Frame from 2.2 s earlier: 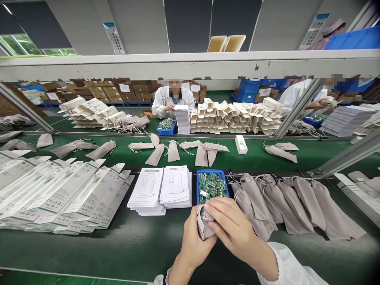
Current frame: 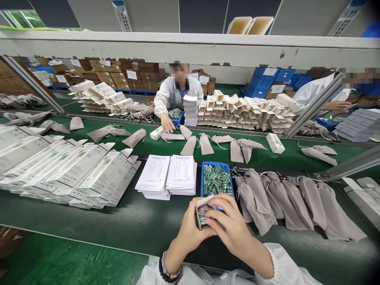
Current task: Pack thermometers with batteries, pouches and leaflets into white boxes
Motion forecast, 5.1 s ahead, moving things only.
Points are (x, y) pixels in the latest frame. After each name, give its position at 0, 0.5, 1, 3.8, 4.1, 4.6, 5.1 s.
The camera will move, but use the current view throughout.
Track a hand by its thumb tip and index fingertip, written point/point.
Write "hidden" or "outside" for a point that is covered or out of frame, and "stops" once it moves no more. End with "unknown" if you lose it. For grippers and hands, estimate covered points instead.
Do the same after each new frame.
white thermometer box: (205, 214) (208, 210) (211, 213) (263, 136) stops
gray drawstring pouch: hidden hidden hidden (264, 163) (254, 185) (247, 198) (251, 186)
white instruction leaflet: hidden hidden hidden hidden (183, 171) (181, 173) (166, 166)
left hand: (219, 231)/(207, 198) (202, 211)/(206, 200) (203, 214)/(203, 213) (205, 204)/(212, 203) (177, 170)/(171, 159) (175, 180)/(174, 169) (165, 171)/(162, 163)
right hand: (211, 217)/(207, 217) (207, 209)/(201, 197) (209, 212)/(207, 209) (267, 167)/(265, 155) (251, 198)/(251, 184) (206, 206)/(204, 193) (241, 189)/(244, 180)

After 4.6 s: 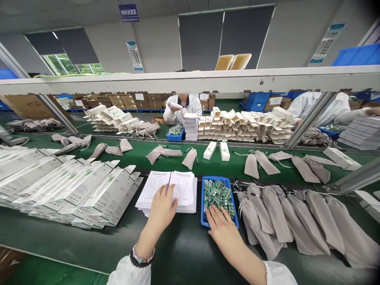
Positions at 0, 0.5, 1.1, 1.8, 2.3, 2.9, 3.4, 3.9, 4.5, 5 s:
gray drawstring pouch: (249, 215) (253, 202) (256, 227) (242, 229) (225, 223) (241, 217) (205, 228) (194, 233) (204, 217) (216, 223)
white instruction leaflet: (180, 188) (165, 182) (243, 263) (245, 273) (232, 265) (199, 226) (206, 216) (191, 224) (194, 217) (202, 228)
left hand: (175, 196)/(174, 185) (164, 187)/(162, 179) (237, 265)/(243, 242) (241, 277)/(247, 262) (222, 264)/(229, 253) (191, 224)/(199, 220) (207, 224)/(197, 204) (187, 221)/(190, 211) (202, 228)/(194, 206) (95, 179)/(80, 170)
right hand: (207, 225)/(205, 210) (242, 205)/(244, 195) (265, 208)/(265, 199) (236, 195)/(238, 195) (218, 222)/(219, 208) (238, 205)/(230, 206) (208, 219)/(210, 197) (198, 225)/(194, 211) (188, 228)/(197, 205) (204, 215)/(207, 204)

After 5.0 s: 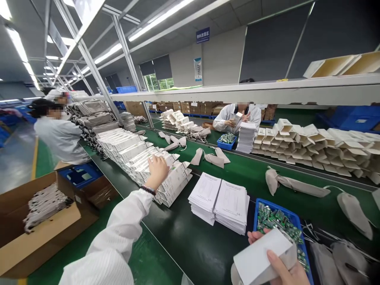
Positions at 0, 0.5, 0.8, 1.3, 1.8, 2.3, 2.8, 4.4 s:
gray drawstring pouch: (279, 261) (327, 272) (297, 240) (306, 243) (321, 244) (295, 231) (289, 250) hidden
white instruction leaflet: (261, 256) (302, 259) (296, 225) (298, 232) (301, 235) (279, 226) (274, 244) hidden
white thermometer box: (159, 165) (190, 161) (240, 240) (259, 260) (269, 260) (268, 254) (269, 259) (263, 259)
left hand: (167, 164)/(161, 155) (185, 172)/(181, 160) (232, 246)/(243, 225) (264, 275)/(260, 243) (275, 280)/(268, 247) (277, 268)/(267, 241) (289, 274)/(275, 245) (278, 281)/(271, 246)
right hand: (268, 242)/(265, 231) (309, 247)/(299, 229) (307, 211)/(298, 203) (304, 219)/(298, 211) (304, 228)/(298, 214) (281, 220)/(283, 205) (292, 258)/(288, 234) (258, 283)/(263, 269)

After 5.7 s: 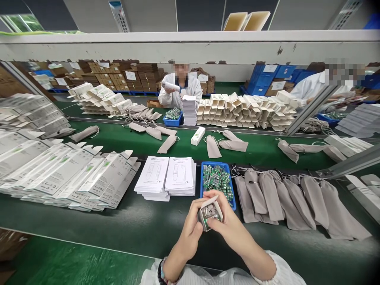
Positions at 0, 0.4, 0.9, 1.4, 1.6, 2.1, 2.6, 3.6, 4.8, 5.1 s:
white thermometer box: (210, 214) (207, 212) (208, 218) (210, 215) (210, 214) (215, 202) (228, 170) (240, 137) (307, 137) (307, 137)
white instruction leaflet: hidden hidden hidden hidden hidden (153, 172) (153, 172) (146, 170) (166, 211) (164, 216)
left hand: (204, 224)/(210, 201) (202, 212)/(205, 201) (208, 237)/(204, 223) (204, 225)/(207, 223) (202, 227)/(207, 227) (176, 223)/(183, 217) (150, 178)/(146, 171) (141, 164)/(139, 162) (157, 210)/(156, 196) (159, 218)/(153, 203)
right hand: (208, 218)/(208, 195) (216, 211)/(204, 197) (216, 221)/(204, 211) (210, 227)/(209, 221) (211, 225)/(208, 221) (225, 197)/(225, 189) unknown

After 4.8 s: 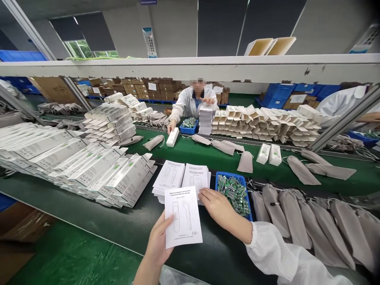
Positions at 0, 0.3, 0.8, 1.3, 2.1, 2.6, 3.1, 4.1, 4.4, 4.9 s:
white instruction leaflet: (183, 216) (180, 222) (201, 228) (207, 219) (222, 232) (239, 249) (223, 234) (217, 211) (214, 214) (219, 211)
gray drawstring pouch: (245, 162) (245, 162) (261, 162) (283, 162) hidden (337, 248) (306, 207) (237, 203) (204, 211) (203, 221)
left hand: (175, 214)/(172, 200) (175, 223)/(168, 207) (196, 223)/(193, 212) (202, 210)/(206, 205) (218, 224)/(227, 231) (237, 245)/(241, 252) (222, 228)/(226, 238) (231, 222)/(217, 194) (221, 222)/(210, 195) (145, 186)/(138, 171)
right hand: (203, 200)/(197, 196) (222, 193)/(215, 188) (260, 162)/(265, 163) (264, 165)/(261, 155) (281, 261)/(262, 244) (267, 262)/(265, 239) (271, 208)/(243, 206) (225, 208)/(225, 189) (218, 212)/(213, 195) (216, 204)/(218, 192)

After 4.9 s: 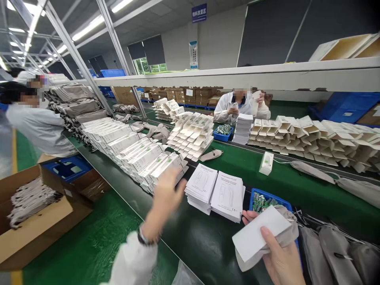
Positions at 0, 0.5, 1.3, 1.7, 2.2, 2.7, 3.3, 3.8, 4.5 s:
white instruction leaflet: (260, 233) (265, 238) (310, 227) (300, 222) (278, 220) hidden hidden hidden hidden
gray drawstring pouch: (274, 240) (283, 242) (336, 233) (317, 229) (293, 227) (263, 255) (268, 263) (262, 248) (268, 249)
white thermometer box: hidden (154, 145) (255, 247) (259, 248) (264, 243) (256, 251) (268, 260) (262, 245) (267, 251)
green battery pack: hidden hidden hidden hidden hidden hidden hidden (274, 214) (268, 258)
left hand: (185, 182)/(180, 167) (157, 157)/(152, 149) (253, 262)/(250, 245) (261, 266)/(258, 236) (275, 255)/(263, 228) (275, 271)/(261, 233) (280, 272)/(273, 243) (280, 269)/(263, 231) (279, 273)/(265, 236)
right hand: (258, 224)/(258, 210) (271, 225)/(266, 215) (312, 217)/(307, 204) (304, 213)/(303, 203) (279, 223)/(282, 207) (281, 270)/(272, 248) (286, 216)/(281, 217) (282, 220)/(277, 221) (265, 247)/(259, 227)

